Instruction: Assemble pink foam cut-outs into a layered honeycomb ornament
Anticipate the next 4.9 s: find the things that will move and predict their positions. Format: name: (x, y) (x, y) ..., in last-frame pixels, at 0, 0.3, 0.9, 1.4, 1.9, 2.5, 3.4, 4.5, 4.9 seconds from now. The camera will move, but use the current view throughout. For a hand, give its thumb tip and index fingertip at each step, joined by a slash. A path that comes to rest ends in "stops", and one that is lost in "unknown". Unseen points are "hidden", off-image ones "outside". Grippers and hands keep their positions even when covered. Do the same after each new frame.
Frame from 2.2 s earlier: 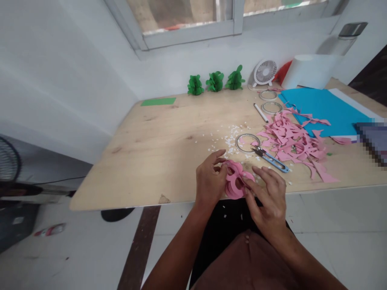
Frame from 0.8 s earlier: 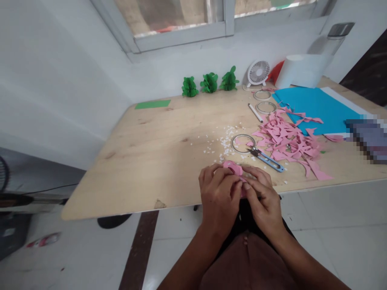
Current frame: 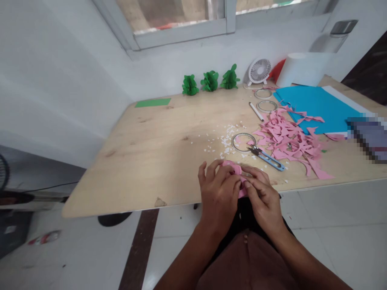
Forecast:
pink layered honeycomb ornament: (236, 176) (238, 176) (233, 180) (233, 180) (233, 180) (232, 180) (233, 179) (234, 178) (229, 172)
left hand: (239, 179)/(243, 181) (239, 178)/(243, 182) (214, 190)/(219, 193) (193, 211)/(199, 209) (212, 203)/(212, 209) (228, 195)/(224, 173) (235, 190)/(229, 171) (234, 197)/(231, 177) (231, 199)/(231, 176)
right hand: (246, 183)/(235, 175) (246, 182)/(235, 175) (248, 180)/(236, 179) (247, 181)/(236, 178) (246, 181)/(237, 176) (245, 185)/(236, 179) (242, 192)/(233, 179) (244, 195)/(236, 184) (237, 202)/(231, 181)

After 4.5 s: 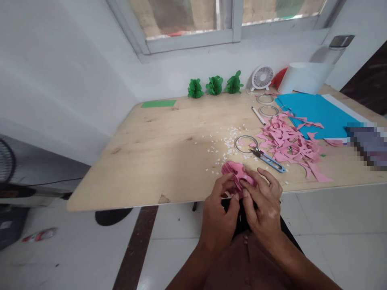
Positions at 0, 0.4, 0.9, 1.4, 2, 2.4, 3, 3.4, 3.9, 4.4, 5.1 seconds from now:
pink layered honeycomb ornament: (236, 176) (232, 170) (234, 177) (236, 177) (237, 178) (236, 180) (238, 190) (241, 192) (243, 191) (243, 192) (242, 194)
left hand: (237, 194)/(234, 175) (234, 196)/(235, 174) (229, 188)/(224, 174) (233, 196)/(238, 185) (235, 200)/(237, 185) (236, 185)/(232, 169) (234, 182)/(244, 172) (236, 183)/(247, 171) (233, 182)/(242, 176) (240, 182)/(244, 181) (240, 182)/(245, 183)
right hand: (246, 193)/(239, 182) (239, 199)/(235, 178) (244, 195)/(236, 180) (243, 177)/(237, 176) (245, 176)/(239, 177) (245, 179)/(237, 178) (242, 185)/(237, 194) (242, 184)/(235, 184) (246, 183)/(237, 187) (246, 186)/(236, 190) (247, 188)/(239, 187)

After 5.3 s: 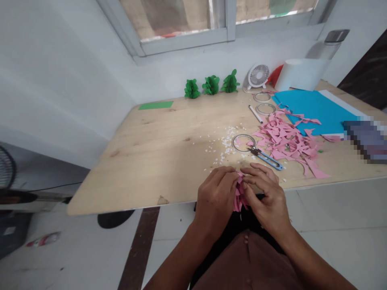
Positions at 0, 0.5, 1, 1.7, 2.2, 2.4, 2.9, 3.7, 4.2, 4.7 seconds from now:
left hand: (237, 180)/(242, 180) (233, 178)/(240, 181) (236, 182)/(242, 181) (234, 183)/(239, 183) (236, 184)/(240, 184) (236, 185)/(242, 185) (233, 183)/(239, 187) (228, 184)/(228, 170) (234, 186)/(232, 173) (234, 185)/(234, 175)

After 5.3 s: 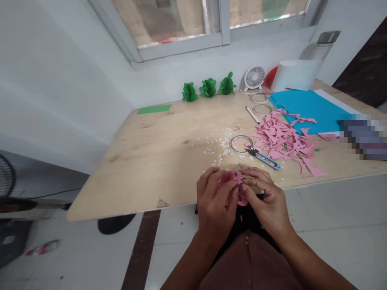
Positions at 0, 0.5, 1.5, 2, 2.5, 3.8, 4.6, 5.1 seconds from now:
pink layered honeycomb ornament: (237, 185) (237, 186) (231, 191) (232, 190) (236, 191) (237, 189) (235, 186) (241, 187)
left hand: (234, 187)/(240, 185) (235, 186)/(239, 184) (207, 178)/(210, 180) (230, 189)/(228, 186) (232, 186)/(234, 188) (242, 194)/(227, 164) (235, 185)/(228, 168) (232, 183)/(225, 170)
right hand: (242, 184)/(239, 186) (244, 188)/(237, 186) (244, 185)/(238, 186) (242, 184)/(237, 186) (243, 184)/(238, 183) (244, 177)/(240, 177) (242, 176)/(237, 172) (246, 185)/(241, 182)

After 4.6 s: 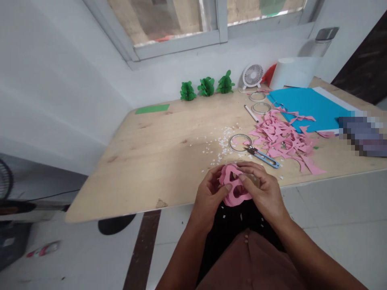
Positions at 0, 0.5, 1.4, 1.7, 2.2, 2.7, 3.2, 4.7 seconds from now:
left hand: (233, 184)/(227, 167) (231, 182)/(224, 169) (224, 177)/(219, 170) (237, 185)/(244, 181) (236, 183)/(243, 183) (227, 179)/(231, 179) (216, 178)/(212, 166) (238, 183)/(226, 164)
right hand: (241, 175)/(236, 171) (245, 184)/(240, 181) (243, 181)/(237, 184) (243, 181)/(235, 179) (244, 186)/(234, 178) (244, 186)/(234, 181) (245, 180)/(237, 183) (244, 193)/(237, 184)

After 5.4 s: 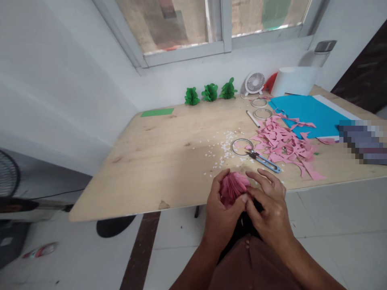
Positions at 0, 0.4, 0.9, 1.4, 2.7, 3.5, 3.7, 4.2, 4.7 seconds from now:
pink layered honeycomb ornament: (234, 188) (234, 193) (233, 193) (231, 197) (227, 208) (238, 218) (245, 224) (250, 210) (245, 194)
left hand: (243, 194)/(230, 172) (228, 190)/(232, 178) (226, 189)/(234, 182) (224, 195)/(231, 191) (219, 204)/(232, 195) (240, 198)/(241, 197) (247, 201)/(247, 201) (240, 195)/(244, 183) (250, 207)/(253, 200)
right hand: (249, 195)/(241, 192) (249, 196)/(242, 193) (249, 193)/(242, 191) (247, 195)/(240, 193) (240, 201)/(236, 207) (248, 203)/(242, 208) (253, 208)/(247, 213) (257, 202)/(252, 206) (255, 196)/(251, 196)

